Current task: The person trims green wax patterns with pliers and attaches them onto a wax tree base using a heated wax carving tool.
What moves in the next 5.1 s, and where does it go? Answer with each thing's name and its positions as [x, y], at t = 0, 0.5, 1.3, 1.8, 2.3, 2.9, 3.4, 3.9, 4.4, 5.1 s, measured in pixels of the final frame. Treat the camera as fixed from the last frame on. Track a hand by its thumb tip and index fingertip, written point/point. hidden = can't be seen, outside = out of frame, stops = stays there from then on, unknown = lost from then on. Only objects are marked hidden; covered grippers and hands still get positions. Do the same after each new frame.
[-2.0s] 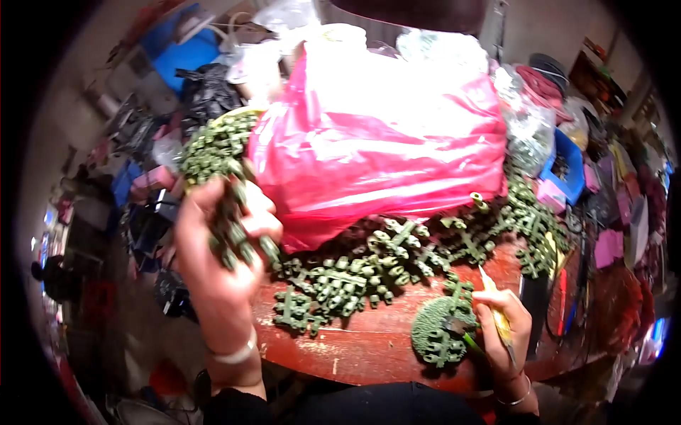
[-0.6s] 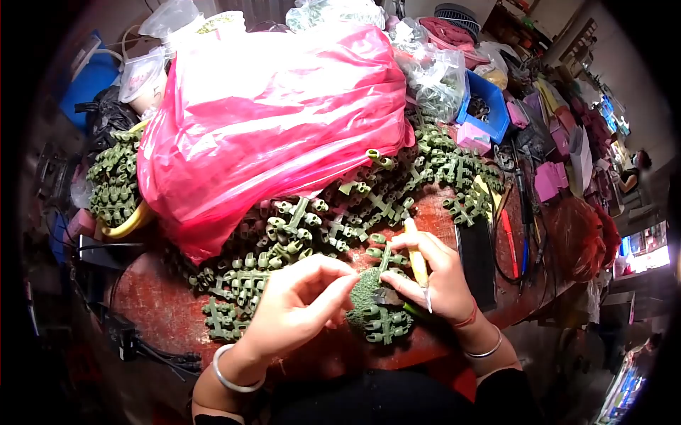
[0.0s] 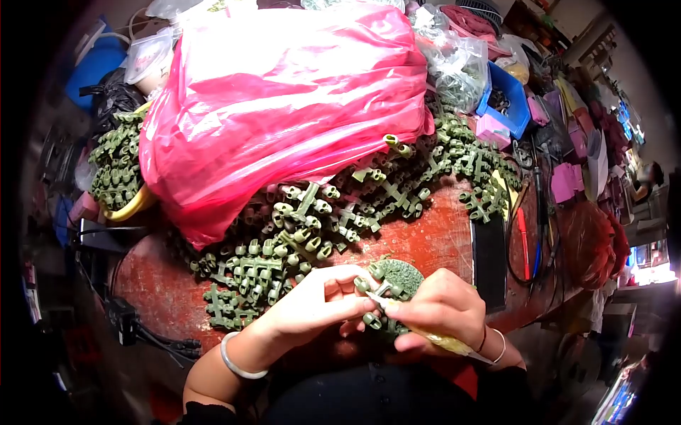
yellow-handled wax carving tool: [438, 338] [436, 339] [442, 322] [402, 352] [448, 301] [451, 297] [443, 299] [449, 302] [451, 307] [450, 295]
green wax ring pattern cluster: [379, 296] [374, 297] [378, 297] [375, 293] [376, 297] [378, 302] [378, 318] [379, 319] [376, 308] [378, 307]
left hand: [375, 304]/[380, 290] [374, 304]/[380, 295] [374, 301]/[382, 291] [370, 305]/[378, 294] [362, 296]/[376, 285] [361, 297]/[376, 272] [367, 308]/[390, 297] [368, 300]/[392, 292] [360, 291]/[382, 279] [362, 289]/[385, 275]
right hand: [394, 344]/[392, 307] [391, 325]/[391, 310] [398, 321]/[404, 298] [380, 342]/[376, 325] [415, 308]/[411, 286] [423, 299]/[421, 284] [404, 313]/[405, 292] [414, 312]/[411, 294] [409, 319]/[413, 295] [417, 304]/[412, 289]

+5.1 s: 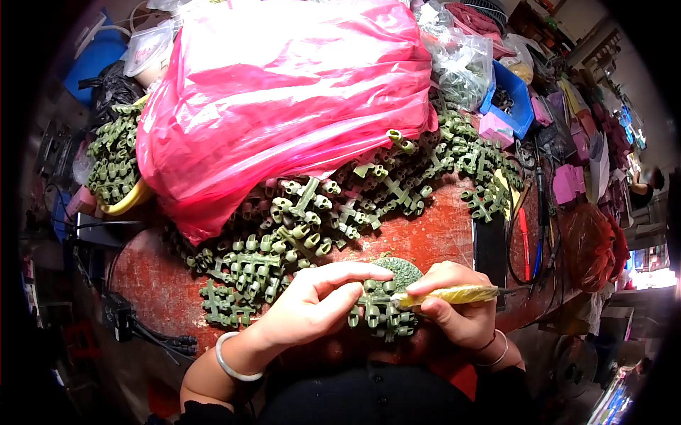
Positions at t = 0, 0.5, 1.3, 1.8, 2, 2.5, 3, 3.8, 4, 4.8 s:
yellow-handled wax carving tool: [452, 295] [448, 290] [458, 298] [458, 301] [448, 314] [436, 323] [435, 323] [435, 322] [436, 319] [438, 307]
green wax ring pattern cluster: [378, 307] [382, 312] [384, 284] [365, 268] [353, 269] [356, 271] [353, 277] [357, 276] [356, 276] [350, 267]
left hand: [362, 288]/[386, 274] [364, 299]/[395, 283] [365, 291]/[382, 250] [358, 282]/[363, 254] [360, 288]/[363, 253] [363, 284]/[377, 257] [368, 293]/[378, 263] [369, 291]/[377, 265] [369, 293]/[376, 267] [359, 276]/[369, 261]
right hand: [419, 304]/[413, 289] [416, 299]/[409, 286] [426, 310]/[419, 300] [417, 315]/[410, 296] [411, 307]/[414, 281] [403, 308]/[403, 284] [395, 318]/[396, 298] [400, 309]/[402, 288] [400, 311]/[399, 290] [409, 297]/[411, 267]

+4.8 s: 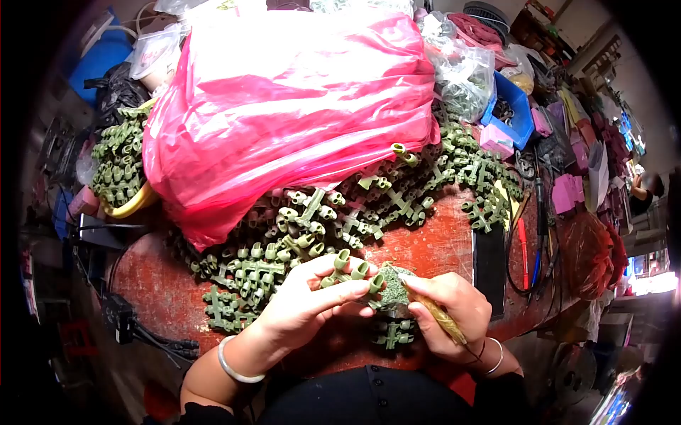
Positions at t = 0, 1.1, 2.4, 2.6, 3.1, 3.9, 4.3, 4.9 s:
yellow-handled wax carving tool: [438, 316] [395, 309] [435, 309] [441, 309] [445, 309] [453, 293] [454, 308] [447, 295]
green wax ring pattern cluster: [353, 276] [366, 286] [381, 292] [390, 290] [396, 288] [396, 285] [396, 292] [392, 298]
green wax ring pattern cluster: [393, 334] [384, 335] [406, 347] [408, 346] [412, 345] [426, 338] [432, 354] [441, 347]
left hand: [362, 285]/[372, 270] [349, 270]/[365, 246] [378, 296]/[398, 257] [374, 287]/[388, 259] [368, 293]/[382, 262] [369, 291]/[383, 263] [353, 278]/[363, 285] [359, 287]/[371, 269]
right hand: [410, 305]/[413, 277] [387, 357]/[383, 327] [397, 319]/[413, 295] [402, 315]/[421, 296] [406, 313]/[428, 294] [414, 297]/[430, 280] [417, 316]/[433, 299] [417, 309]/[422, 295]

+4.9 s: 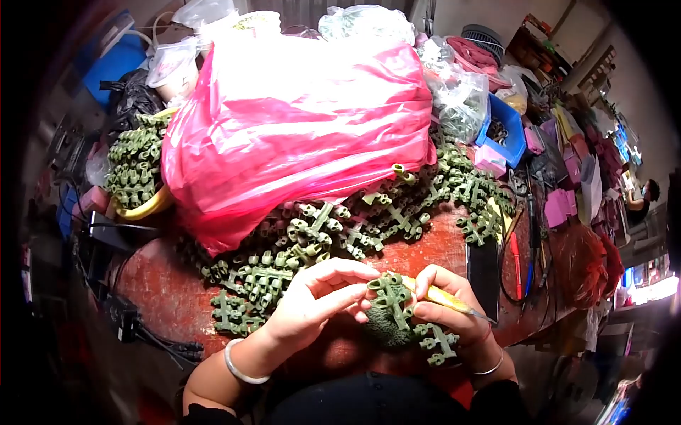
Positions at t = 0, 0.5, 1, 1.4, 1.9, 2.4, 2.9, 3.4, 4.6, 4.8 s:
yellow-handled wax carving tool: [442, 297] [465, 298] [564, 290] [562, 282] [450, 308] [400, 273] [457, 294] [440, 295] [438, 308] [438, 301]
green wax ring pattern cluster: [392, 300] [412, 307] [549, 278] hidden hidden hidden hidden hidden hidden hidden
green wax ring pattern cluster: [437, 343] [456, 351] [544, 291] [546, 284] stops
green wax ring pattern cluster: [360, 240] [360, 240] [360, 240] [360, 240] [355, 238] [366, 258] [366, 278] [373, 287] [370, 272] [371, 272]
left hand: [362, 290]/[373, 274] [359, 297]/[367, 291] [305, 248]/[302, 223] [331, 263]/[325, 214] [339, 277]/[354, 247] [351, 284]/[368, 253] [352, 284]/[354, 272] [362, 291]/[366, 273] [360, 298]/[366, 251] [361, 299]/[367, 252]
right hand: [415, 310]/[419, 298] [437, 318]/[443, 305] [558, 277]/[561, 280] [563, 268]/[567, 266] [419, 300]/[428, 280] [381, 274]/[383, 244] [438, 280]/[413, 253] [401, 289]/[399, 269] [393, 310]/[393, 289] [398, 309]/[392, 294]

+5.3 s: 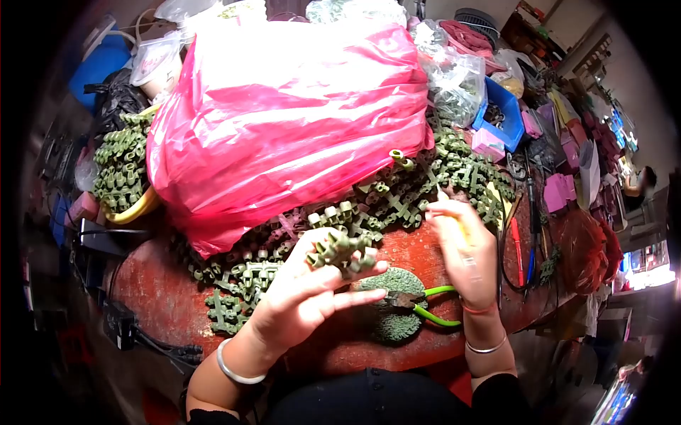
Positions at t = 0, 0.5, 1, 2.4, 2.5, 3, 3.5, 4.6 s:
yellow-handled wax carving tool: [455, 218] [429, 241] [441, 277] [439, 295] [438, 291] [446, 292] [437, 308] [445, 315]
green wax ring pattern cluster: [340, 253] [311, 313] [321, 329] hidden hidden hidden hidden hidden
green wax ring pattern cluster: hidden hidden [394, 280] [356, 282] [356, 282] [362, 281] [354, 279] [361, 281]
left hand: [333, 271]/[344, 230] [331, 252]/[315, 286] [367, 285]/[379, 273] [355, 288]/[369, 266] [351, 287]/[367, 264] [367, 287]/[370, 261] [364, 287]/[367, 260] [369, 293]/[368, 262]
right hand: [436, 221]/[437, 206] [411, 239]/[419, 226] [410, 298]/[417, 281] [390, 296]/[392, 275] [393, 289]/[393, 267] [395, 299]/[396, 272] [391, 301]/[392, 278] [395, 302]/[397, 281]

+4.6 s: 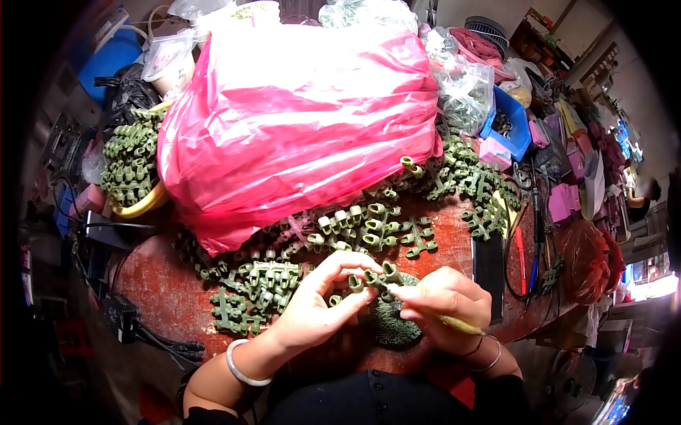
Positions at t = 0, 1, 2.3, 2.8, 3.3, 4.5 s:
yellow-handled wax carving tool: [449, 320] [445, 274] [461, 261] [461, 282] [447, 307] [434, 292]
green wax ring pattern cluster: [368, 284] [384, 291] [391, 314] [385, 314] [370, 308] [380, 284]
left hand: [375, 296]/[375, 265] [373, 301]/[386, 262] [386, 319]/[399, 298] [384, 322]/[397, 299] [378, 310]/[388, 295] [375, 291]/[380, 272]
right hand: [400, 306]/[404, 285] [414, 283]/[403, 263] [429, 273]/[420, 272] [416, 300]/[414, 291] [399, 319]/[397, 303] [404, 286]/[403, 267]

